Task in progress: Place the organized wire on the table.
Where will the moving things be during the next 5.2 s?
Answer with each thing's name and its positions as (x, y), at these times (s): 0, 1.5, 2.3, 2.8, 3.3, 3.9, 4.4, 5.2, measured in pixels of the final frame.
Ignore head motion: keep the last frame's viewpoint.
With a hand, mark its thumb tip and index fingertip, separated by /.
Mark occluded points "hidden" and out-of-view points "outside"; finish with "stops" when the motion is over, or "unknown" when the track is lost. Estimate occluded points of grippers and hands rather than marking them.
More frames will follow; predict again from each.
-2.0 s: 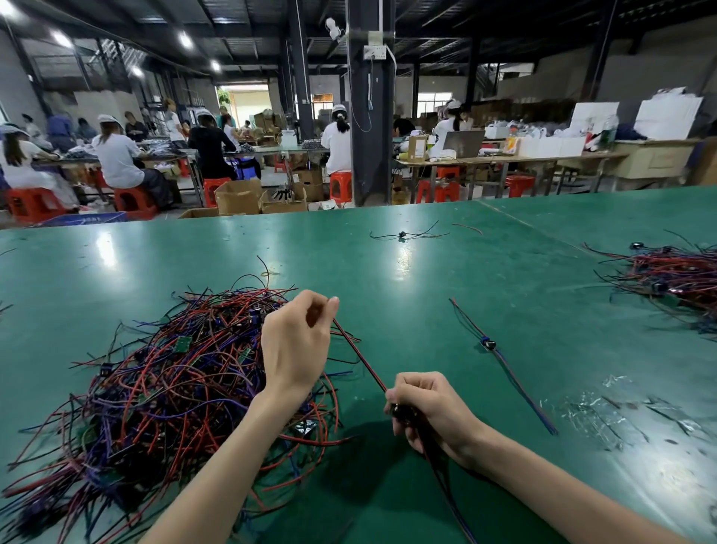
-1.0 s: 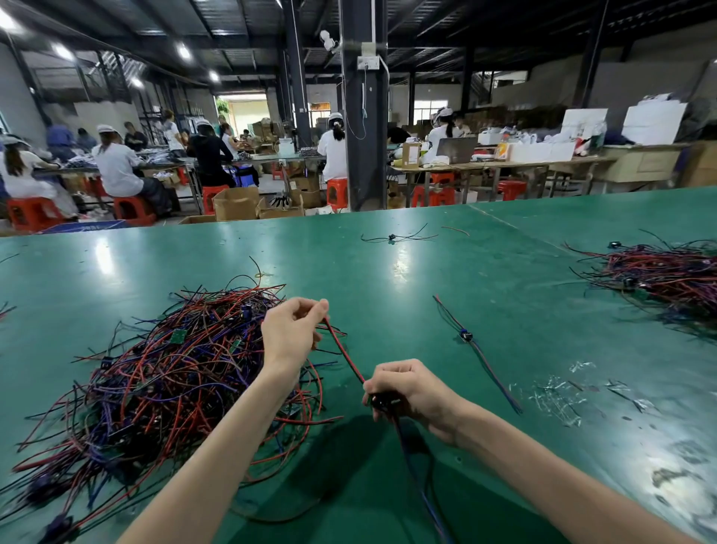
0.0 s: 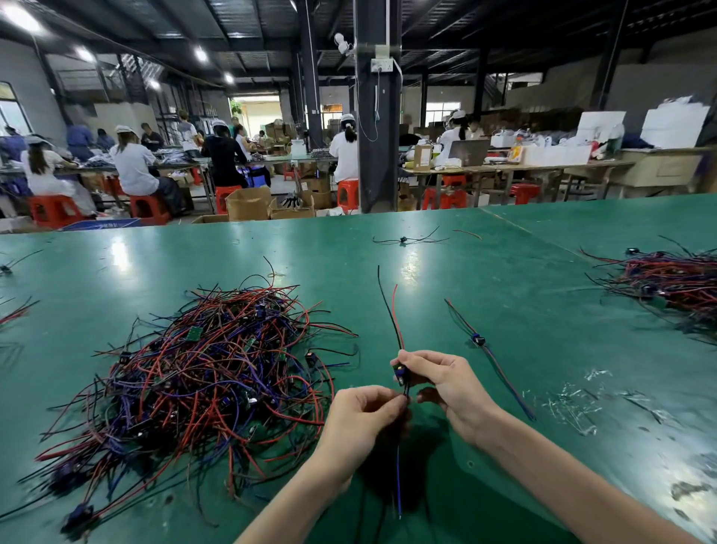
small circuit module with colored wires: (401, 371) (396, 368) (432, 338) (436, 339) (435, 340) (436, 354) (440, 353) (444, 338)
left hand: (405, 403)/(412, 410) (408, 405)/(418, 415) (413, 421)/(424, 418) (429, 419)/(450, 415) (429, 417)/(455, 420) (436, 411)/(451, 423) (441, 424)/(457, 420) (446, 426)/(438, 430)
right hand: (396, 355)/(391, 367) (395, 394)/(391, 368) (419, 360)/(432, 337) (430, 358)/(439, 339) (431, 360)/(433, 339) (432, 368)/(432, 366) (433, 367)/(436, 364) (436, 356)/(442, 340)

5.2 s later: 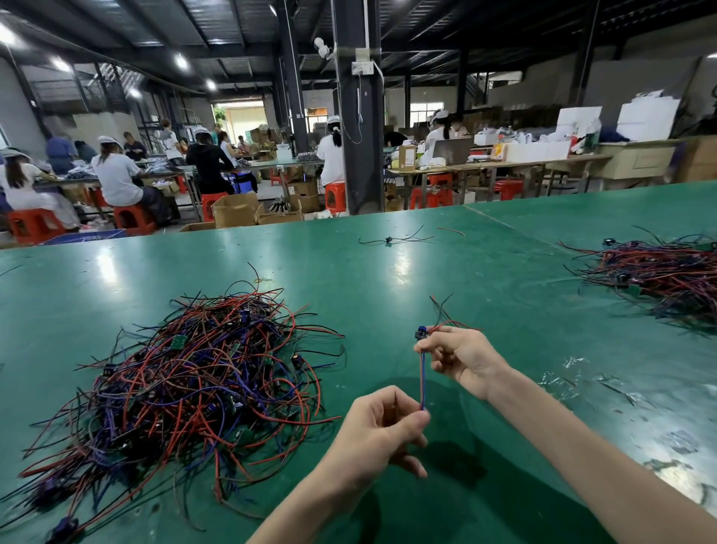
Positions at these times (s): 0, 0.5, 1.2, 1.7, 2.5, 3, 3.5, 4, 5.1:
small circuit module with colored wires: (421, 333) (436, 304) (467, 333) stops
small circuit module with colored wires: (297, 360) (297, 360) (297, 360) (297, 360) (297, 360) (331, 321) (356, 361) (359, 367) (371, 358)
left hand: (426, 419)/(418, 423) (405, 399)/(417, 422) (393, 400)/(411, 419) (389, 397)/(406, 420) (363, 393)/(361, 391) (370, 426)/(371, 404) (367, 367)/(356, 357) (362, 369)/(377, 375) (369, 382)/(384, 363)
right hand: (418, 352)/(424, 336) (433, 319)/(434, 309) (490, 339)/(481, 335) (469, 331)/(466, 328) (326, 335)/(322, 320) (341, 315)/(335, 314) (365, 353)/(357, 356) (386, 351)/(377, 345) (388, 338)/(387, 330)

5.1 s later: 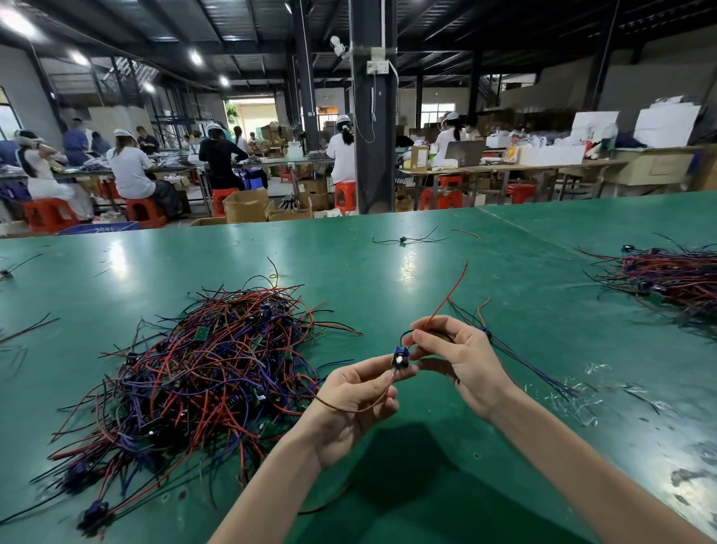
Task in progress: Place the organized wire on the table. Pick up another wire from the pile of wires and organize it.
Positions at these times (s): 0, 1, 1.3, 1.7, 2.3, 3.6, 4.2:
small circuit module with colored wires: (401, 357) (379, 371) (394, 340) (392, 299) (381, 288) (367, 280) (367, 280)
small circuit module with colored wires: hidden hidden hidden hidden hidden (252, 306) (231, 263)
left hand: (396, 380)/(409, 363) (380, 378)/(394, 377) (378, 380)/(390, 373) (382, 388)/(389, 378) (382, 401)/(397, 388) (367, 391)/(364, 398) (370, 393)/(384, 385)
right hand: (413, 338)/(412, 329) (376, 384)/(372, 363) (399, 346)/(392, 338) (397, 304)/(390, 302) (388, 303)/(378, 306) (278, 307)/(267, 303) (276, 216)/(267, 219)

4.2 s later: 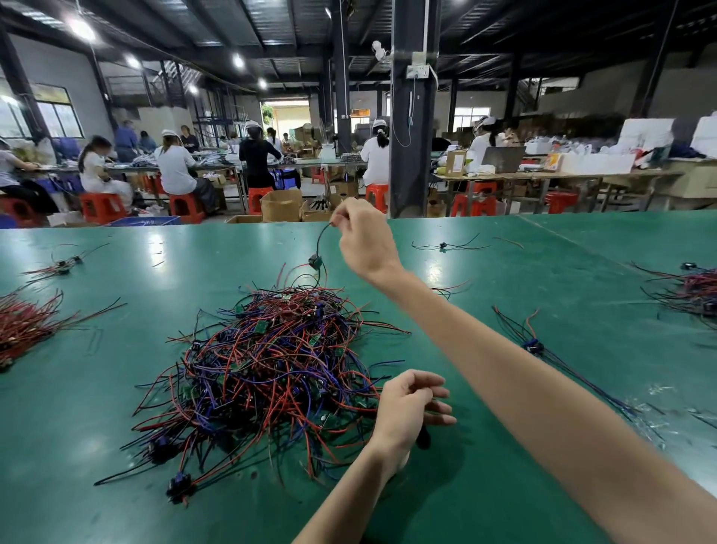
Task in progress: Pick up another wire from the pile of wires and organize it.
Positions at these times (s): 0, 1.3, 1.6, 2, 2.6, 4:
small circuit module with colored wires: (316, 262) (439, 360) (446, 338) (425, 281) stops
small circuit module with colored wires: hidden hidden hidden hidden (313, 323) (432, 359)
left hand: (426, 394)/(441, 388) (437, 362)/(440, 364) (437, 372)/(446, 360) (437, 377)/(447, 375) (431, 389)/(446, 391) (433, 364)/(448, 367)
right hand: (344, 219)/(335, 222) (439, 374)/(440, 374) (440, 345)/(444, 354) (426, 272)/(430, 280) (315, 323)/(306, 316) (434, 365)/(431, 358)

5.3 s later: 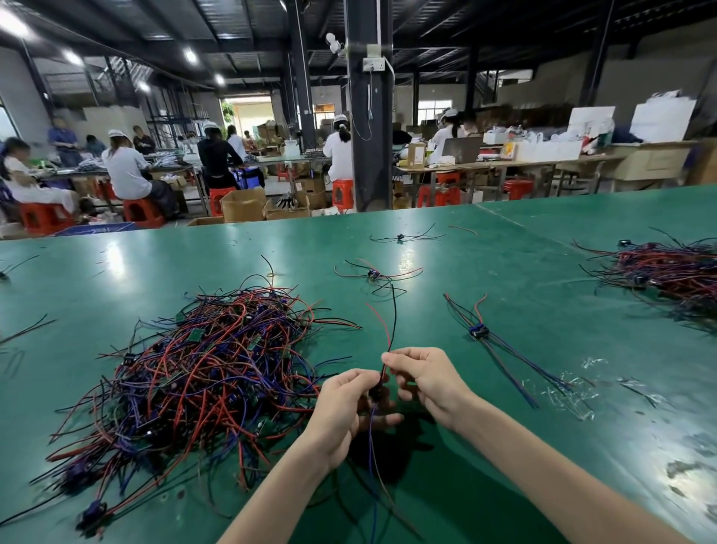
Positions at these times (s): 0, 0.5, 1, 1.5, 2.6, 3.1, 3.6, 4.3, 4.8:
small circuit module with colored wires: (376, 393) (382, 399) (371, 409) (371, 415) (377, 420) stops
left hand: (380, 375)/(390, 381) (387, 387)/(396, 392) (384, 390)/(389, 399) (390, 392)/(390, 401) (398, 400)/(394, 408) (398, 399)/(394, 407) (398, 403)/(394, 410) (399, 400)/(396, 409) (405, 403)/(400, 407)
right hand: (379, 359)/(385, 365) (425, 325)/(429, 329) (417, 337)/(419, 334) (420, 329)/(424, 338) (423, 331)/(429, 344) (424, 335)/(421, 339) (428, 338)/(424, 340) (427, 336)/(428, 338) (429, 333)/(430, 335)

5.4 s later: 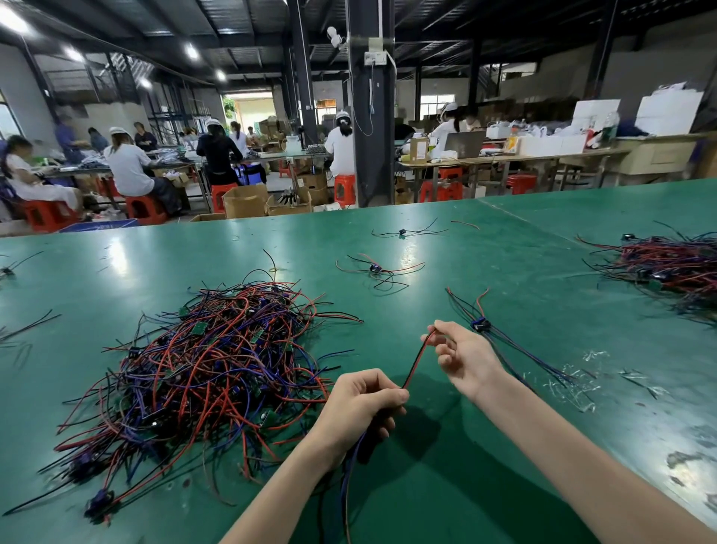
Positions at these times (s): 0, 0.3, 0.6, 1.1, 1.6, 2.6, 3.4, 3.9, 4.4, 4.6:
small circuit module with colored wires: (381, 415) (378, 410) (375, 382) (358, 373) (369, 351) (350, 335) (298, 322) (306, 323) (293, 321) (295, 322)
left hand: (408, 396)/(398, 404) (402, 393)/(394, 400) (387, 364)/(386, 370) (364, 349)/(363, 353) (380, 360)/(384, 360) (366, 344)/(358, 334) (313, 326)/(309, 320) (322, 327)/(314, 321) (308, 326)/(300, 321) (309, 325)/(302, 320)
right hand: (431, 324)/(431, 331) (428, 319)/(429, 329) (421, 315)/(419, 329) (357, 391)/(358, 396) (369, 371)/(363, 379) (367, 361)/(368, 384) (362, 378)/(363, 403) (373, 385)/(368, 410) (358, 406)/(356, 427) (364, 404)/(355, 418)

